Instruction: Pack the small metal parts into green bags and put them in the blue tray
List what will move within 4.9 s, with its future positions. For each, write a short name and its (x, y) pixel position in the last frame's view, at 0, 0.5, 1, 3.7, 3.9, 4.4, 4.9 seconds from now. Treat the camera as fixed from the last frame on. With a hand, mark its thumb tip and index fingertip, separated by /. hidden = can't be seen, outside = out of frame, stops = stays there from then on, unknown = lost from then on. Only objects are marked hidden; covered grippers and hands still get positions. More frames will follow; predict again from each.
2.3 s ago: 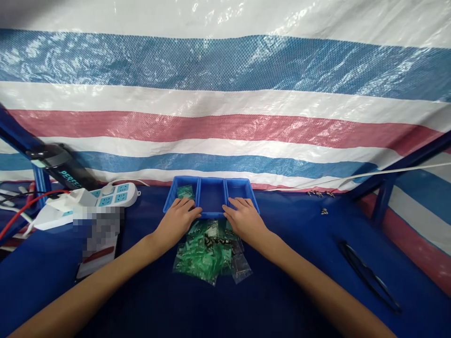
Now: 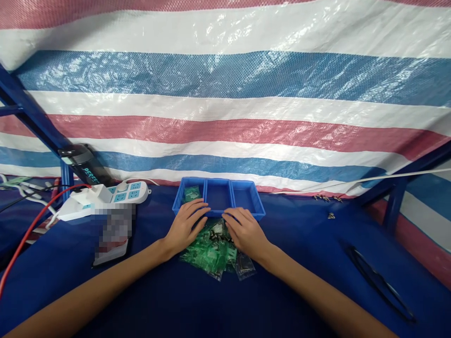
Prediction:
small green plastic bag: hidden (217, 228) (222, 217) (222, 215) (222, 213) (217, 221) (217, 219)
left hand: (205, 219)/(213, 209) (212, 229)/(217, 217) (222, 221)/(223, 214) (198, 215)/(203, 213) (204, 214)/(204, 205) (217, 226)/(216, 222) (215, 222)/(213, 225)
right hand: (229, 222)/(222, 216) (220, 221)/(223, 227) (235, 213)/(232, 217) (230, 217)/(230, 222) (232, 217)/(228, 219) (226, 222)/(222, 222) (224, 222)/(225, 228)

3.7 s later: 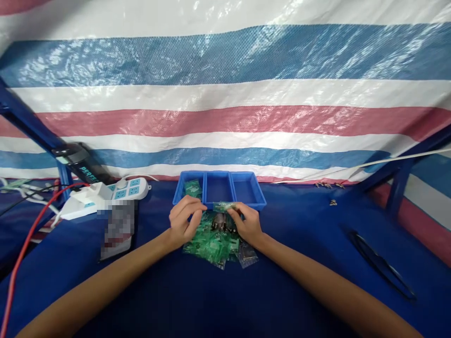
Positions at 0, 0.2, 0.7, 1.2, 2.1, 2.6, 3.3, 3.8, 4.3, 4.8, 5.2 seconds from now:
small green plastic bag: (223, 207) (222, 204) (218, 213) (218, 211) (219, 213) (217, 213) (218, 212) (218, 215) (220, 212) stops
left hand: (197, 208)/(202, 206) (204, 206)/(203, 198) (218, 218)/(216, 214) (215, 214)/(213, 217) (213, 213)/(218, 214) (218, 219)/(218, 213) (215, 216)/(218, 210) (217, 218)/(217, 211) (216, 216)/(216, 211) (214, 215)/(215, 202) (213, 215)/(215, 202)
right hand: (230, 209)/(231, 213) (233, 208)/(229, 210) (226, 214)/(223, 214) (225, 214)/(226, 219) (225, 215)/(223, 215) (225, 215)/(223, 213) (225, 216)/(223, 214) (226, 216)/(224, 214) (224, 216)/(229, 221) (224, 215)/(231, 224) (224, 216)/(231, 225)

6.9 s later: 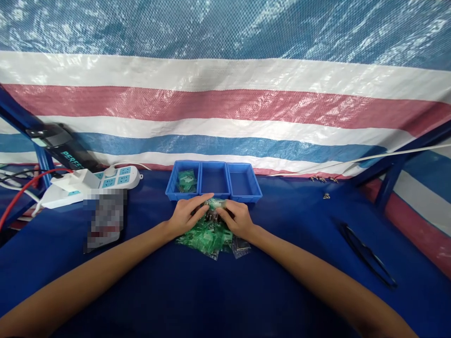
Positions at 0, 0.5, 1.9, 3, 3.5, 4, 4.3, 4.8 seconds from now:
left hand: (206, 207)/(212, 195) (206, 208)/(211, 197) (207, 209)/(213, 195) (206, 207)/(213, 198) (204, 207)/(213, 200) (208, 209)/(208, 192) (209, 210)/(209, 208) (209, 211)/(213, 207)
right hand: (218, 209)/(225, 218) (218, 210)/(225, 218) (218, 208)/(224, 217) (218, 210)/(225, 218) (218, 210)/(227, 219) (220, 208)/(222, 216) (219, 210)/(217, 210) (218, 209)/(216, 210)

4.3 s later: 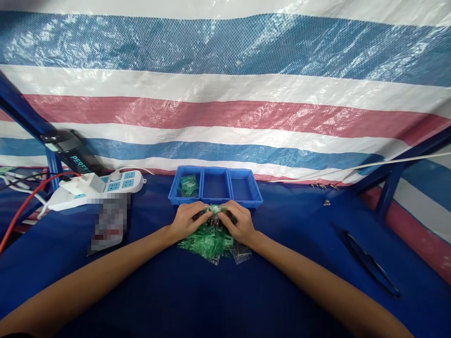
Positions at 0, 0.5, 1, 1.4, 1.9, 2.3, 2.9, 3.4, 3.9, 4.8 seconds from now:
small green plastic bag: (214, 208) (212, 212) (186, 172) (186, 185) stops
left hand: (210, 214)/(211, 213) (211, 216)/(214, 212) (184, 177)/(184, 171) (193, 183)/(197, 175) (206, 207)/(212, 205) (214, 216)/(215, 210) (216, 217)/(217, 210) (210, 210)/(214, 209) (212, 213)/(214, 217) (214, 213)/(214, 210)
right hand: (220, 214)/(219, 214) (220, 214)/(218, 215) (217, 216)/(212, 217) (213, 220)/(210, 222) (214, 218)/(212, 222) (220, 213)/(216, 214) (222, 211)/(222, 214) (222, 212)/(222, 214) (217, 219)/(216, 212) (220, 214)/(218, 209)

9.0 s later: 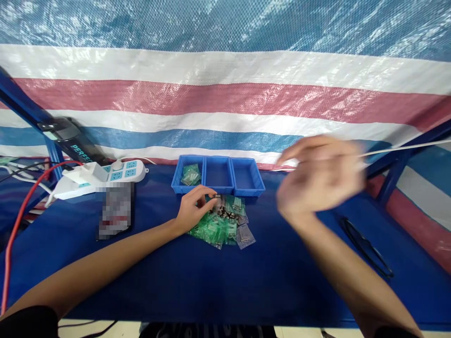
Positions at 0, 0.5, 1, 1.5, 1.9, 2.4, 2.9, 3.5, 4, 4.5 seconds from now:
right hand: (276, 162)/(265, 154) (228, 196)/(223, 195) (223, 198)/(220, 195) stops

